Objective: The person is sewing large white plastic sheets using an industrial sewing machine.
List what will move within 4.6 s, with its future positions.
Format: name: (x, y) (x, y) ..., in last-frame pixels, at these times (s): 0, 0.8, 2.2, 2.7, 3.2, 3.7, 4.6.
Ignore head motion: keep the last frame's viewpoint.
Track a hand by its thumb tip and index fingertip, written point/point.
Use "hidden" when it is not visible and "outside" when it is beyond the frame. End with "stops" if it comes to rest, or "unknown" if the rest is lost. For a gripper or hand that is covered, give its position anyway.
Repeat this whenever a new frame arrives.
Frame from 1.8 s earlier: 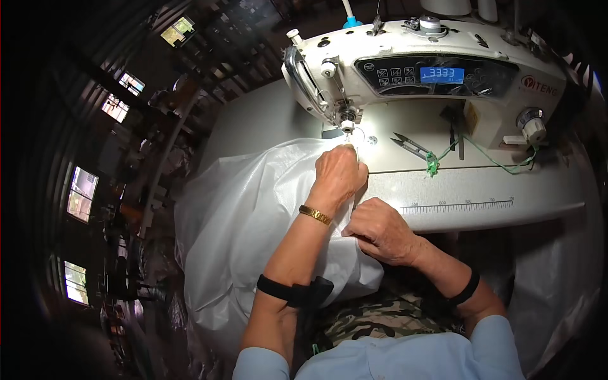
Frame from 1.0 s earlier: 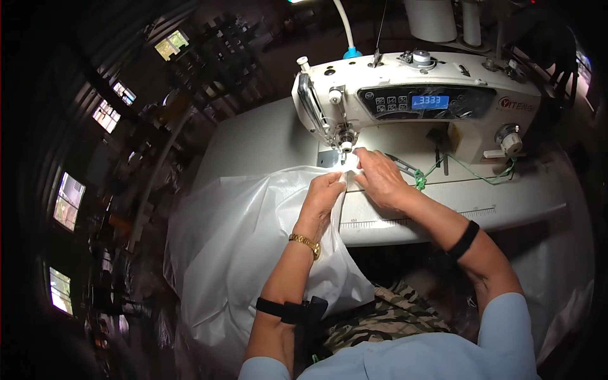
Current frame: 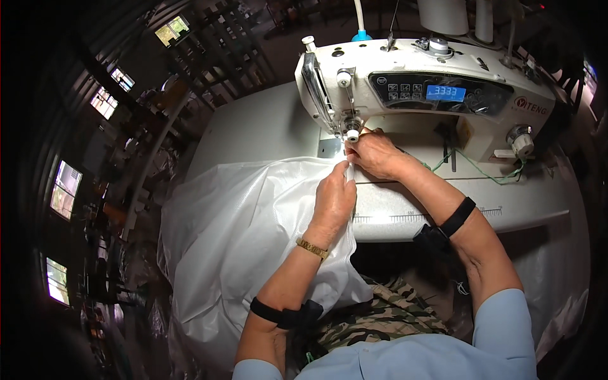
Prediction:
large white plastic sheet: (255, 247) (249, 249) (246, 249) (264, 256) (267, 252) (264, 253) (256, 265)
left hand: (351, 180)/(346, 163) (345, 174)/(345, 161) (341, 167)/(339, 159) (340, 298)/(329, 295) (322, 310)/(314, 304) (302, 336)/(301, 335) (336, 277)/(322, 275)
right hand: (350, 158)/(353, 154) (355, 167)/(353, 157) (356, 186)/(350, 174) (368, 288)/(361, 281) (384, 279)/(393, 281) (347, 292)/(349, 292) (356, 281)/(361, 278)

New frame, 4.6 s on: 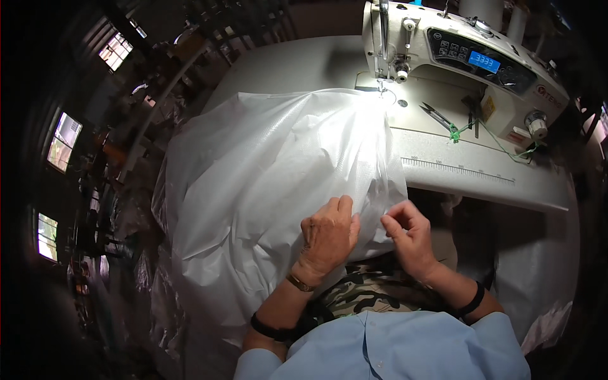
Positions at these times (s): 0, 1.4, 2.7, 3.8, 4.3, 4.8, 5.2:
large white plastic sheet: (277, 195) (278, 197) (278, 191) (267, 175) (264, 186) stops
left hand: (359, 218)/(346, 213) (351, 235)/(354, 241) (358, 231)/(359, 232) (339, 237)/(338, 234) (338, 242)/(339, 223) (351, 232)/(338, 207) (346, 219)/(341, 213)
right hand: (382, 222)/(386, 221) (344, 272)/(349, 262) (350, 279)/(361, 275) (356, 232)/(359, 231) (363, 169)/(367, 162) (362, 198)/(359, 183) (356, 201)/(363, 186)

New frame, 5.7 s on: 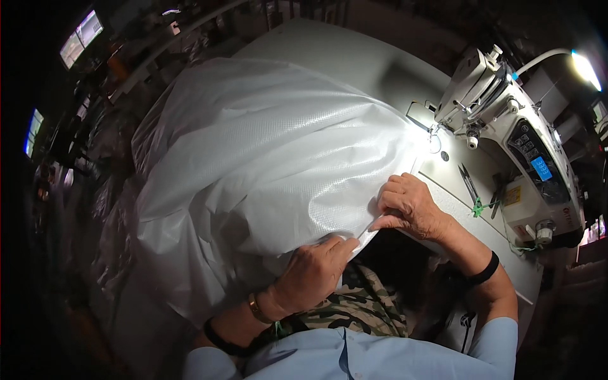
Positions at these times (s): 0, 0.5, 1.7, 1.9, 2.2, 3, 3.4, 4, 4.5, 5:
large white plastic sheet: (266, 176) (267, 173) (293, 152) (308, 142) (304, 137) (274, 165) (276, 156) (293, 178) (309, 180) (322, 182)
left hand: (343, 257)/(354, 238) (343, 255)/(352, 241) (390, 224)/(382, 224) (402, 195)/(395, 196) (415, 162)/(407, 163) (270, 295)/(263, 273) (173, 244)/(145, 236) (314, 276)/(303, 267) (261, 277)/(272, 272) (326, 278)/(333, 256)
right hand: (372, 232)/(391, 210) (397, 189)/(414, 169) (407, 172)/(420, 153) (413, 168)/(420, 154) (421, 162)/(420, 151) (425, 206)/(430, 213) (363, 235)/(363, 226) (374, 307)/(364, 306) (393, 292)/(387, 292) (334, 294)/(332, 283)

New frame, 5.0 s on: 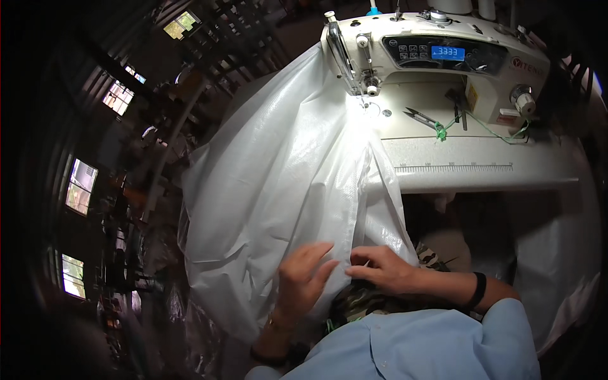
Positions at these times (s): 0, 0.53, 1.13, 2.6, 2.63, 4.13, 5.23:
large white plastic sheet: (290, 195) (282, 197) (277, 199) (266, 201) (266, 201) (268, 208) (274, 205)
left hand: (328, 259)/(321, 240) (350, 195)/(348, 190) (352, 180)/(346, 183) (364, 160)/(358, 162) (363, 160)/(356, 162) (355, 218)/(359, 210) (370, 164)/(369, 175)
right hand: (349, 272)/(349, 265) (327, 288)/(330, 283) (398, 222)/(409, 215) (386, 212)/(387, 223) (385, 212)/(387, 223) (357, 255)/(369, 256) (373, 259)/(374, 263)

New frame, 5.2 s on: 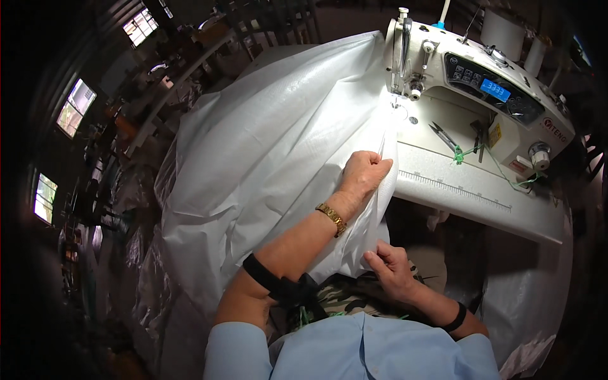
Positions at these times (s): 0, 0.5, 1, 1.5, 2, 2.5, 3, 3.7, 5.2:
large white plastic sheet: (280, 171) (280, 172) (275, 139) (278, 149) (275, 158) (276, 154) (279, 158) stops
left hand: (387, 162)/(382, 172) (387, 164)/(381, 167) (372, 142)/(370, 142) (367, 168)/(363, 171) (366, 174)/(364, 180) (374, 183)/(368, 165) (366, 181)/(369, 168) (374, 187)/(372, 188) (308, 244)/(307, 238)
right hand: (367, 255)/(364, 259) (389, 226)/(385, 222) (273, 209)/(259, 192) (350, 231)/(357, 228) (378, 171)/(372, 163) (380, 173)/(374, 169) (376, 168)/(375, 164) (378, 152)/(393, 141) (396, 155)/(400, 153)

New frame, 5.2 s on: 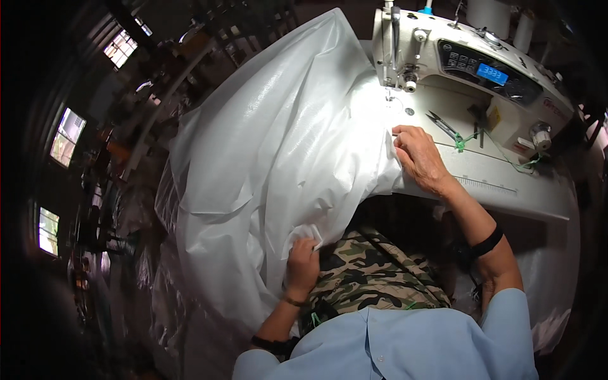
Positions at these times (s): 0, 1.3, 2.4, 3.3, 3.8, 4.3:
large white plastic sheet: (280, 166) (292, 178) (302, 180) (281, 193) (277, 194) (277, 150)
left hand: (317, 249)/(315, 244) (257, 262)/(267, 259) (338, 269)/(334, 248) (363, 256)/(366, 248) (347, 244)/(343, 249) (335, 225)/(344, 221)
right hand: (397, 150)/(401, 147) (413, 241)/(423, 238) (321, 301)/(320, 295) (366, 278)/(374, 271) (350, 328)/(332, 316) (279, 214)/(268, 207)

